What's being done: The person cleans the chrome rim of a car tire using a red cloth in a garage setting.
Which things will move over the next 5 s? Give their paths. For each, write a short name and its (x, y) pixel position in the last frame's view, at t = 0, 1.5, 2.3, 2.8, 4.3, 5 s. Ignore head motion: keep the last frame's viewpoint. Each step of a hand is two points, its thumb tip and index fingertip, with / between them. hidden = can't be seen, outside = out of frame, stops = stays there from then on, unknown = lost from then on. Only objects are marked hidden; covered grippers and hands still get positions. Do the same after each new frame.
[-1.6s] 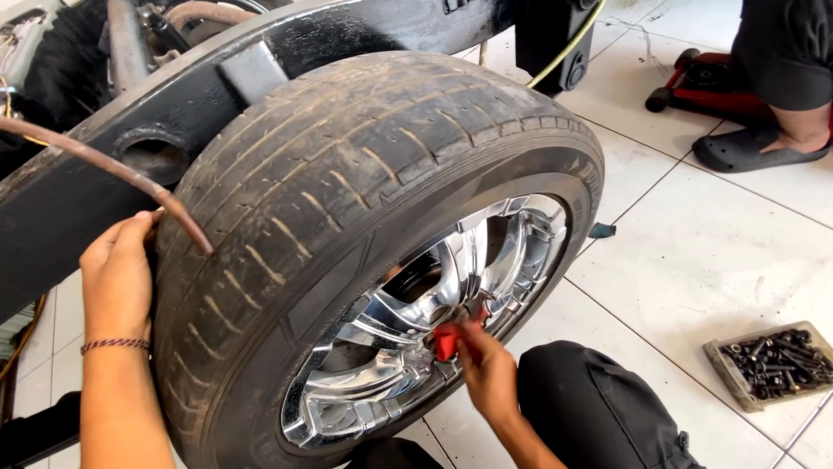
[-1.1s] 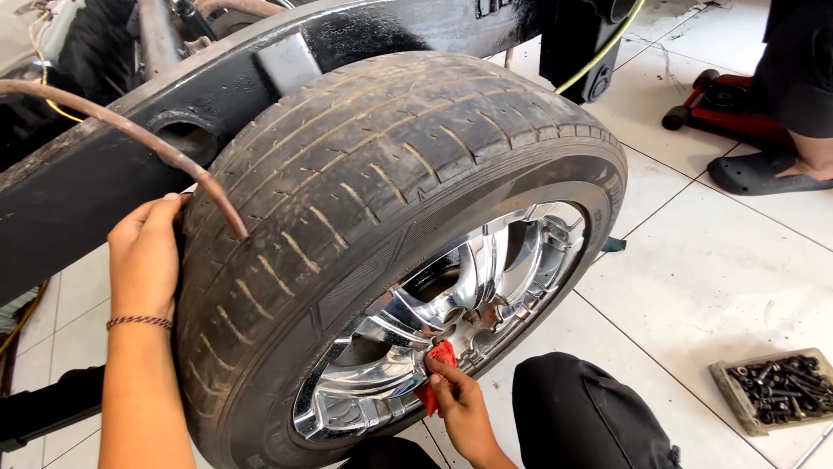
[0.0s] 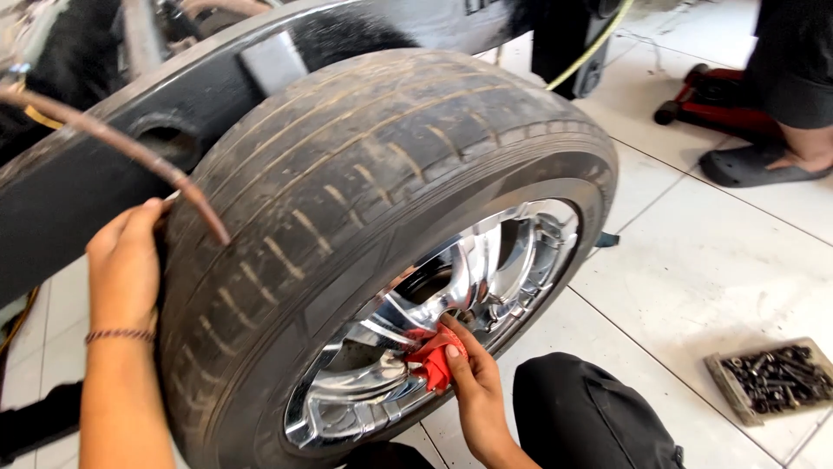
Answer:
red cloth: (436, 357) (435, 343) (471, 328) (457, 425) (436, 387) (420, 405)
left hand: (153, 202)/(175, 207) (157, 198)/(172, 199) (144, 192)/(161, 192) (152, 192)/(168, 193) (161, 208)/(182, 211) (168, 210)/(192, 210)
right hand: (449, 347)/(440, 323) (418, 411)/(424, 348) (457, 396)/(453, 341) (456, 408)/(463, 382) (446, 399)/(447, 381) (427, 419)/(414, 386)

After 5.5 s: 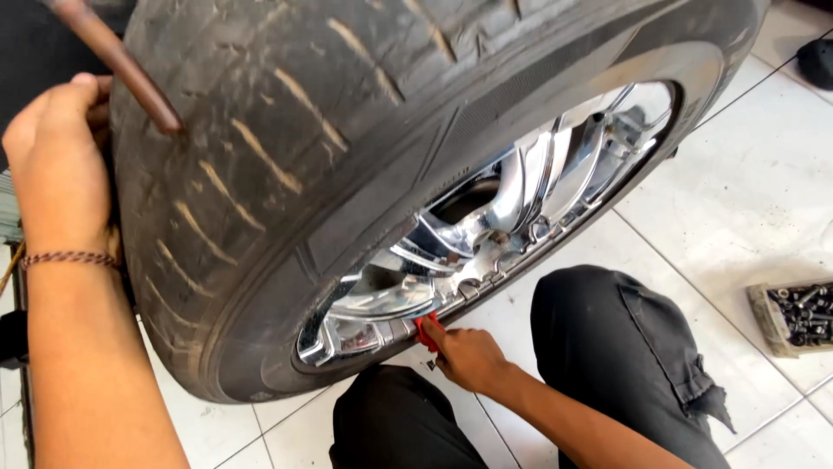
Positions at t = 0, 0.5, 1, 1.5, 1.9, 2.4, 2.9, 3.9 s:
red cloth: (427, 332) (430, 320) (447, 302) (425, 323) (452, 297) (453, 308) (419, 329) (403, 340)
left hand: (77, 85)/(114, 85) (66, 78)/(101, 88) (58, 88)/(95, 90) (62, 84)/(104, 89) (52, 80)/(90, 86) (55, 80)/(97, 79) (56, 76)/(101, 77) (46, 70)/(91, 73)
right hand: (440, 357)/(428, 316) (449, 337)/(430, 304) (459, 318)/(456, 304) (429, 333)/(432, 321) (456, 320)/(450, 300) (464, 345)/(455, 295) (435, 367)/(430, 319) (414, 374)/(407, 324)

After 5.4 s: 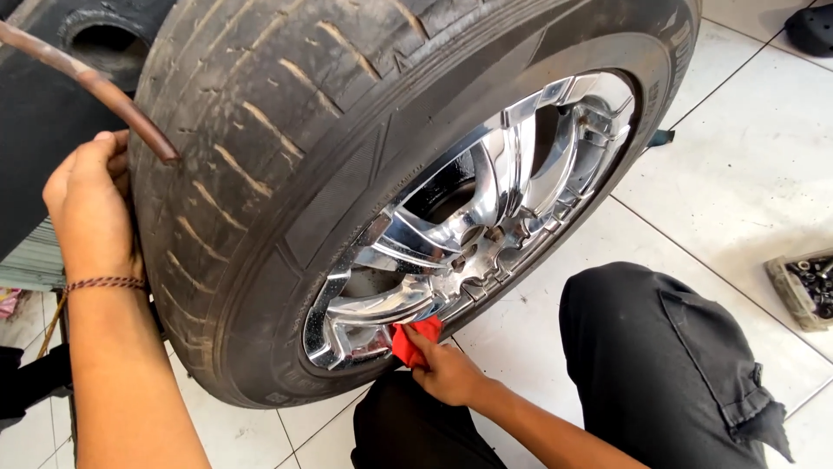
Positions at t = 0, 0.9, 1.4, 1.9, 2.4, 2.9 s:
right hand: (419, 378)/(410, 327) (429, 373)/(409, 329) (429, 373)/(410, 329) (445, 380)/(430, 353) (413, 360)/(408, 324) (421, 351)/(417, 349)

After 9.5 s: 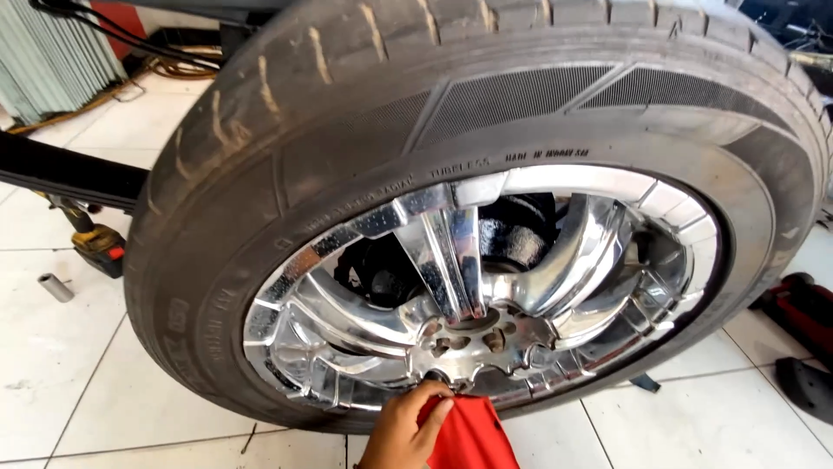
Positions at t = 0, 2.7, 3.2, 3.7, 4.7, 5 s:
red cloth: (466, 434) outside (511, 456) (512, 436) (511, 370) (498, 369)
left hand: (451, 402)/(448, 393) outside/(496, 464) outside/(470, 439) (409, 441)/(408, 413) (408, 461)/(403, 434) (408, 463)/(401, 438)

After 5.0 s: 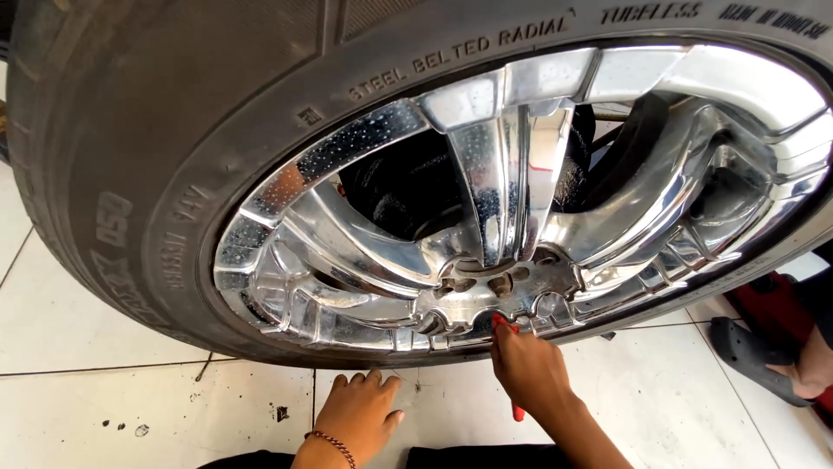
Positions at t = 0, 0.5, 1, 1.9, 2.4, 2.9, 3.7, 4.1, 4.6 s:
red cloth: (504, 328) (467, 388) (494, 320) (457, 411) (443, 384) (452, 365) (515, 323) (516, 348) (463, 364)
right hand: (497, 344)/(507, 345) (458, 348)/(460, 351) (499, 343)/(506, 339) (460, 372)/(454, 381) (459, 342)/(448, 350) (452, 346)/(454, 351) (515, 346)/(520, 349) (511, 372)/(521, 367) (470, 344)/(477, 328)

